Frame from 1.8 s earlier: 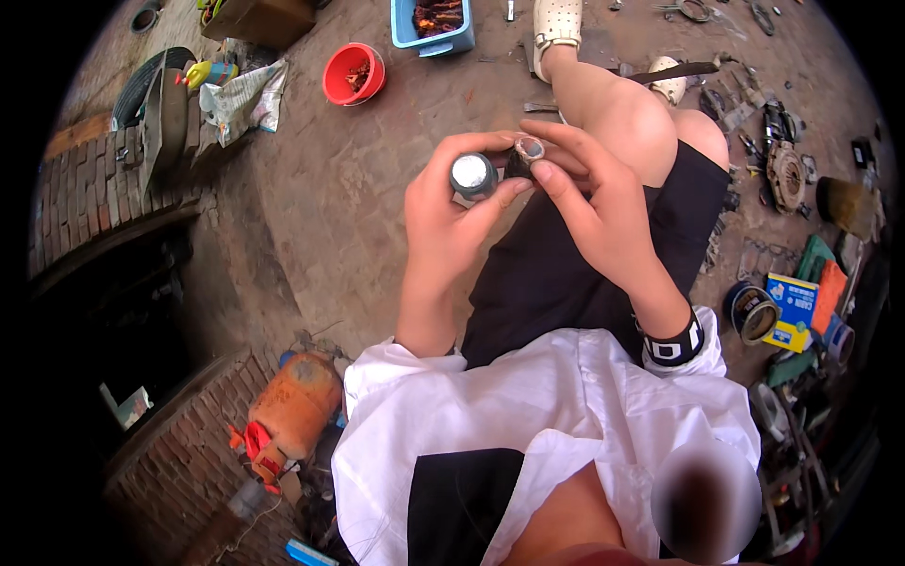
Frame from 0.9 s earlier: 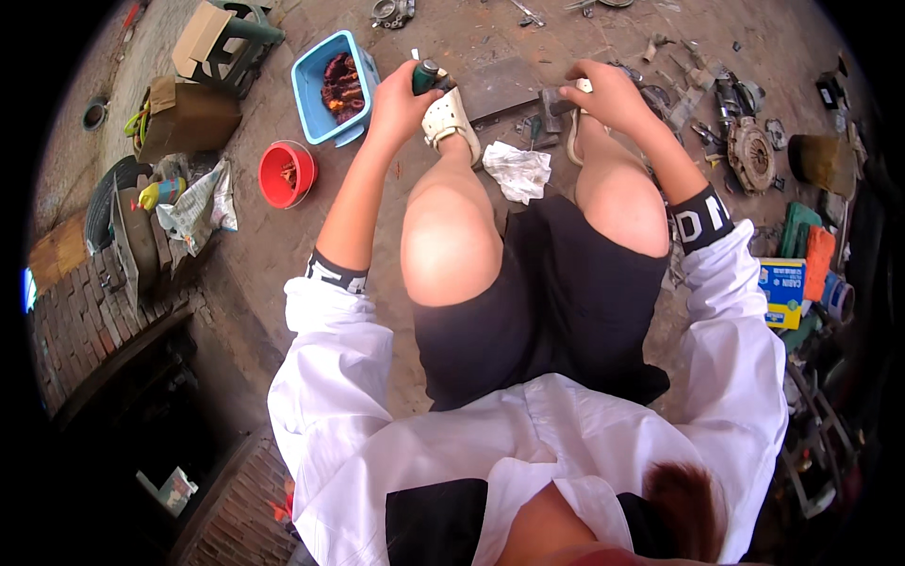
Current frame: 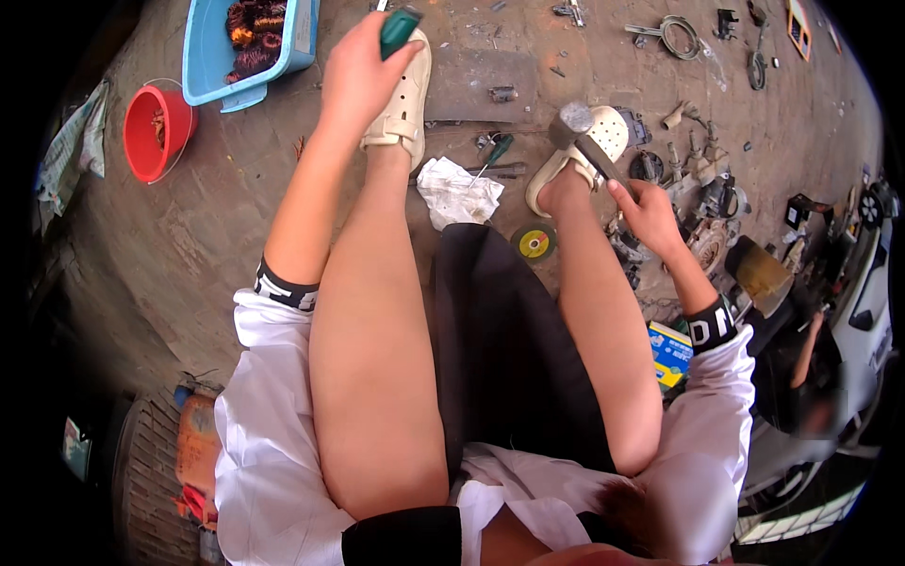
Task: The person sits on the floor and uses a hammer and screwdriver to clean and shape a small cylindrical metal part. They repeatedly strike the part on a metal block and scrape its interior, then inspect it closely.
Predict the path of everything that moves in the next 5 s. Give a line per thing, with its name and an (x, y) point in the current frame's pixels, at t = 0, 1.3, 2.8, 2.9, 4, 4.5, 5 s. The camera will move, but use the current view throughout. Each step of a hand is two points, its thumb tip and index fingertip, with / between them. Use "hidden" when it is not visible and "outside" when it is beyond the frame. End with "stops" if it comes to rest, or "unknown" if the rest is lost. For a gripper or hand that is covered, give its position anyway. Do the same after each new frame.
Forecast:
green screwdriver with metal end cap: (399, 31) hidden (339, 166) stops
heavy steel hammer: (581, 137) (632, 96) (589, 95) (588, 95) (693, 84) (638, 87) (537, 101)
left hand: (419, 42)/(392, 23) (365, 82)/(350, 63) (474, 123)/(490, 100) (474, 123)/(489, 101) (473, 123)/(471, 97) (506, 106)/(502, 83) (449, 59)/(441, 37)
right hand: (608, 187)/(624, 206) (627, 148)/(620, 173) (596, 135)/(595, 164) (597, 137)/(596, 166) (674, 143)/(651, 144) (642, 146)/(623, 170) (561, 138)/(579, 142)

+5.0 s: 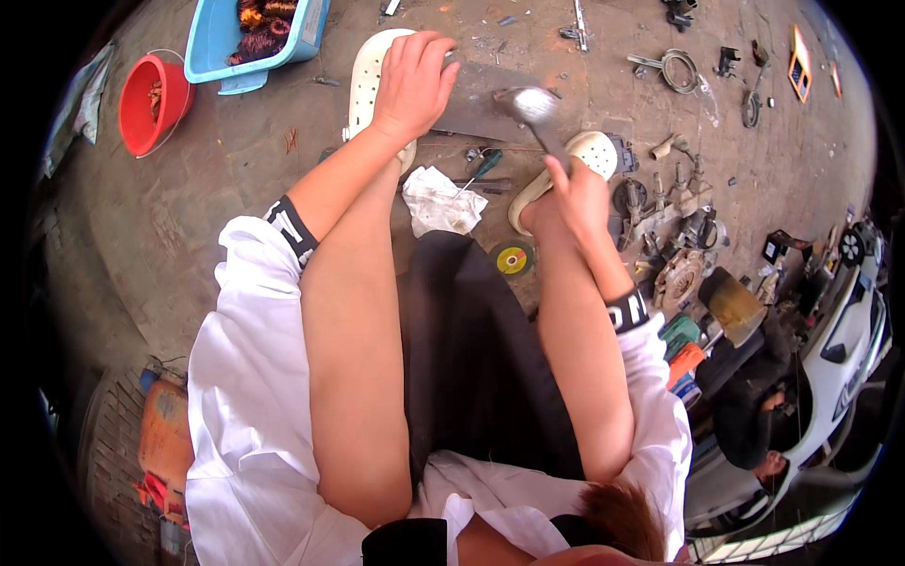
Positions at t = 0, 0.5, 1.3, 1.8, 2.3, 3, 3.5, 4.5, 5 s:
small cylindrical metal part: hidden hidden hidden hidden outside outside (570, 154) (537, 177) (531, 174)
heavy steel hammer: (534, 116) (587, 93) (577, 123) (569, 131) (569, 124) (566, 122) (566, 108) (569, 106) (583, 114)
left hand: (454, 64)/(450, 40) (448, 73)/(457, 53) (447, 73)/(457, 53) outside outside outside (552, 171)/(578, 140) (523, 201)/(535, 166) (518, 198)/(531, 164)
right hand: (554, 155)/(571, 161) (589, 142)/(590, 171) (567, 157)/(572, 171) (562, 181)/(569, 191) (561, 170)/(566, 181) (557, 169)/(564, 181) (555, 146)/(562, 157) (556, 144)/(560, 166) (570, 158)/(581, 145)

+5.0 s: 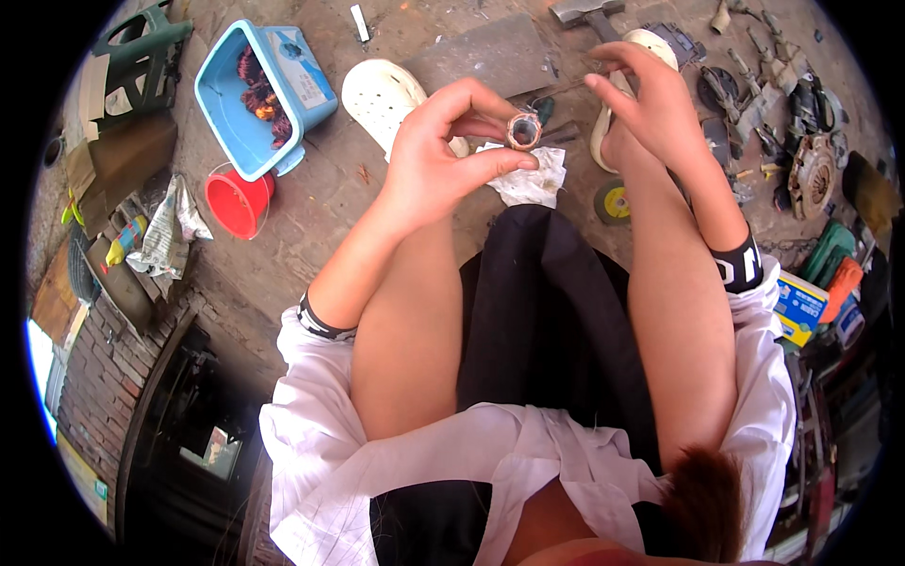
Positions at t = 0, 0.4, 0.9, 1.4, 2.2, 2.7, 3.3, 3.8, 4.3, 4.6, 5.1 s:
small cylindrical metal part: (525, 132) (488, 88) (492, 121) (247, 397) (324, 516) (318, 494) (310, 476) (309, 488) (317, 477) (312, 464) (313, 488)
dark green thin screwdriver: (544, 110) (544, 110) (536, 129) (567, 444) outside (354, 553) (373, 530) (382, 556) (370, 538) (348, 528) (387, 553)
left hand: (523, 163)/(515, 123) (493, 116)/(488, 86) (490, 140)/(487, 86) (212, 409)/(228, 346) (313, 523)/(298, 501) (313, 505)/(298, 481) (303, 488)/(291, 464) (299, 498)/(288, 474) (304, 487)/(295, 462) (302, 474)/(295, 452) (300, 496)/(295, 475)
right hand: (593, 82)/(601, 61) (558, 129)/(546, 117) (555, 123)/(548, 116) (642, 424)/(596, 358) outside (388, 536)/(364, 542) (388, 514)/(366, 519) (377, 545)/(374, 542) (370, 529)/(363, 524) (379, 511)/(377, 513) (384, 539)/(385, 539)

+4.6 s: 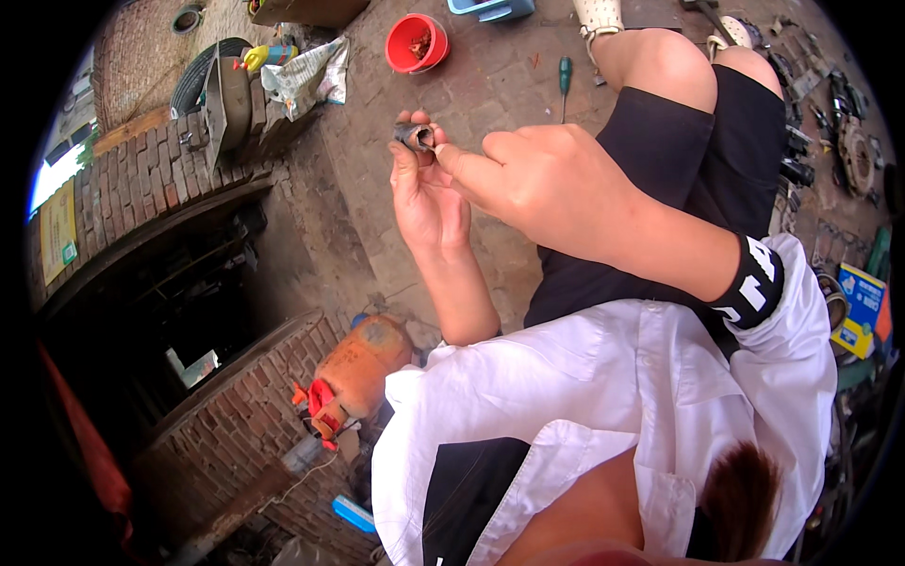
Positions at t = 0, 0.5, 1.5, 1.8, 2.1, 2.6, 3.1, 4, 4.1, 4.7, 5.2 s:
small cylindrical metal part: (414, 137) (404, 136) (453, 169) (445, 159) (447, 152) (455, 152) (457, 154) (447, 166) (426, 182) (403, 225) (410, 203)
dark green thin screwdriver: (436, 151) (486, 191) (571, 178) (628, 163) (575, 186) (565, 175) (561, 170) (565, 157) (571, 159) (551, 221) (545, 215)
left hand: (385, 150)/(406, 117) (368, 150)/(404, 100) (492, 193)/(447, 119) (484, 172)/(430, 122) (479, 165)/(432, 119) (485, 167)/(444, 122) (487, 166)/(452, 122) (447, 182)/(434, 138) (401, 200)/(423, 146) (338, 206)/(398, 196) (337, 188)/(414, 183)
right hand: (484, 186)/(489, 171) (480, 201)/(495, 173) (567, 178)/(553, 170) (594, 168)/(596, 128) (555, 198)/(535, 156) (570, 185)/(521, 146) (578, 184)/(533, 140) (554, 180)/(520, 144) (555, 182)/(521, 146) (534, 227)/(492, 194) (539, 218)/(480, 190)

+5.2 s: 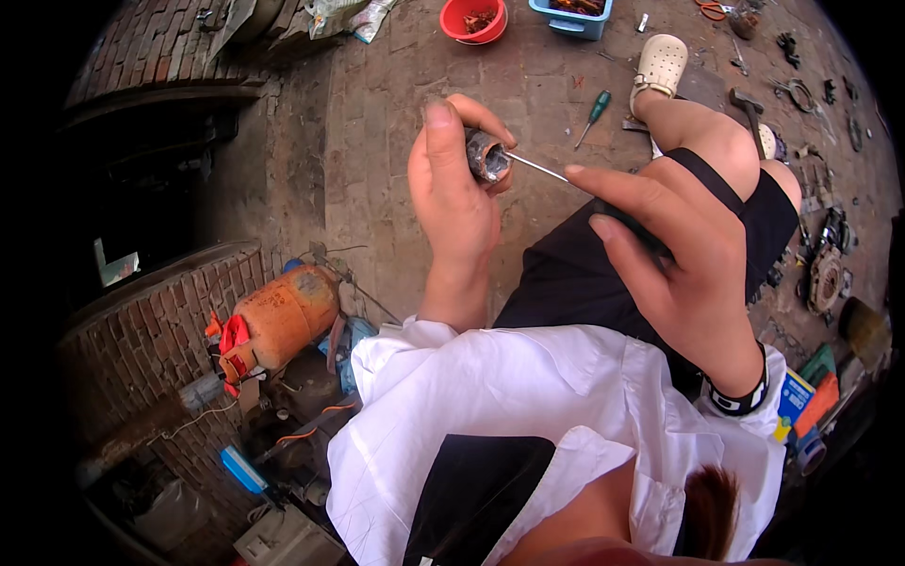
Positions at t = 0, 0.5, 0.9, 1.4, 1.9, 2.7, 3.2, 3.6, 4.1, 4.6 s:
small cylindrical metal part: (486, 157) (488, 150) (482, 155) (476, 154) (481, 160) (475, 155) (484, 143) (480, 150) (476, 142) (509, 155)
dark green thin screwdriver: (631, 228) (537, 171) (612, 203) (537, 172) (602, 219) (587, 218) (576, 207) (598, 202) (586, 192) (567, 201)
left hand: (417, 104)/(494, 140) (423, 102)/(496, 134) (426, 106)/(482, 135) (411, 97)/(474, 128) (410, 105)/(478, 133) (420, 113)/(471, 137) (432, 102)/(480, 128) (426, 104)/(474, 130) (419, 93)/(471, 120) (475, 103)/(504, 135)
right hand: (614, 227)/(587, 179) (596, 235)/(561, 183) (589, 209)/(570, 167) (610, 232)/(572, 186) (618, 255)/(570, 199) (578, 218)/(552, 169) (581, 234)/(545, 177) (577, 200)/(559, 158) (593, 223)/(550, 168) (593, 244)/(569, 190)

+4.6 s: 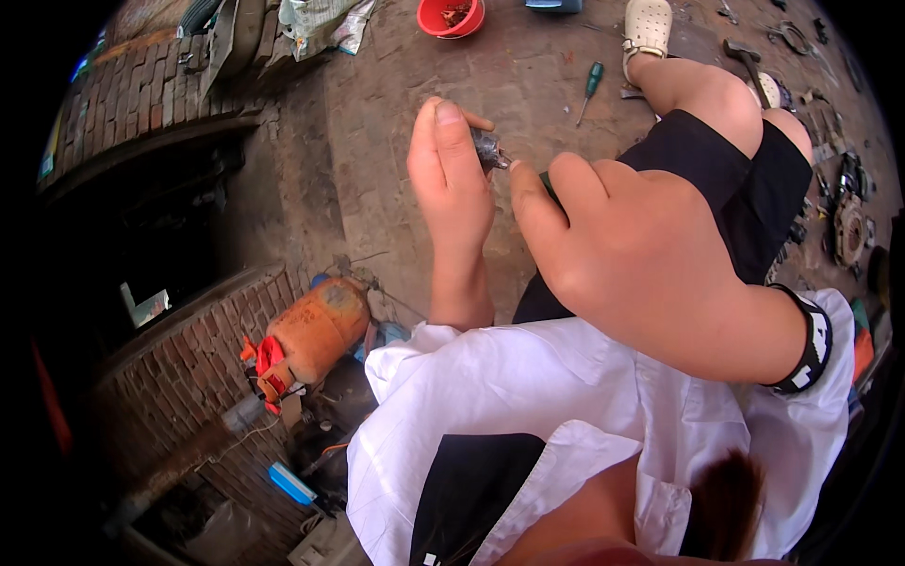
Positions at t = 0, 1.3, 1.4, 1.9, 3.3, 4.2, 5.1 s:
small cylindrical metal part: (486, 150) (448, 185) (449, 184) (449, 161) (420, 127) (427, 131) (425, 102)
dark green thin screwdriver: (550, 188) (623, 229) (624, 229) (604, 207) (569, 202) (488, 170) (541, 153)
left hand: (440, 104)/(480, 129) (368, 141)/(447, 158) (370, 139)/(447, 157) (377, 143)/(431, 133) (383, 91)/(421, 105) (363, 115)/(425, 119) (377, 93)/(430, 93)
right hand: (585, 229)/(550, 176) (597, 233)/(571, 200) (597, 232)/(571, 199) (578, 204)/(554, 175) (549, 206)/(535, 157) (479, 190)/(502, 155) (521, 160)/(534, 125)

